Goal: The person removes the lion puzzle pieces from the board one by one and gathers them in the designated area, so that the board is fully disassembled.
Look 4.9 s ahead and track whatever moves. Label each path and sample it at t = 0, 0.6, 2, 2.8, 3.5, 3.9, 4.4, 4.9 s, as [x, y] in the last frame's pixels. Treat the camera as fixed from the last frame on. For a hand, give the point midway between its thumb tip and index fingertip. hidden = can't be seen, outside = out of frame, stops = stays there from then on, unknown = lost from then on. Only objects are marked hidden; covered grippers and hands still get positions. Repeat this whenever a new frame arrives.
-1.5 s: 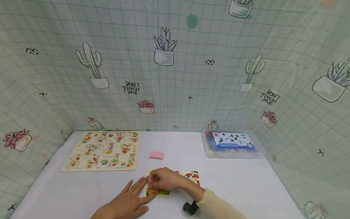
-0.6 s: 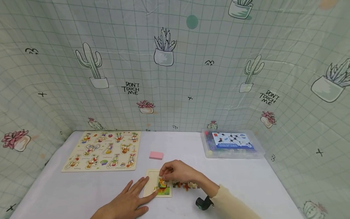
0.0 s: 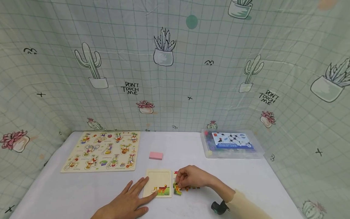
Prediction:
right hand: [179, 183] [179, 187] [177, 188] [178, 186] [178, 184] [169, 184] [163, 185] [160, 184]

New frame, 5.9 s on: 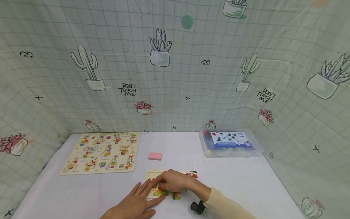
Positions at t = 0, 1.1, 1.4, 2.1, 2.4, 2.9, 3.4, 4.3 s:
orange and green edge puzzle piece: [158, 192] [158, 192] [157, 192] [157, 191] [156, 191] [164, 189] [182, 189] [187, 195]
right hand: [158, 185] [158, 186] [158, 186] [156, 186] [157, 188] [164, 182] [180, 184] [185, 190]

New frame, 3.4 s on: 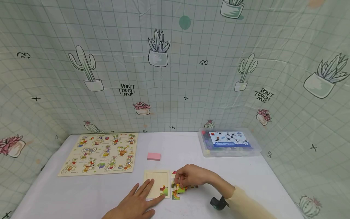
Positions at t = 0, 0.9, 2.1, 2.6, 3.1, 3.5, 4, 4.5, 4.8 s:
orange and green edge puzzle piece: [182, 189] [186, 195] stops
right hand: [180, 184] [184, 190] [183, 187] [178, 184] [168, 186] stops

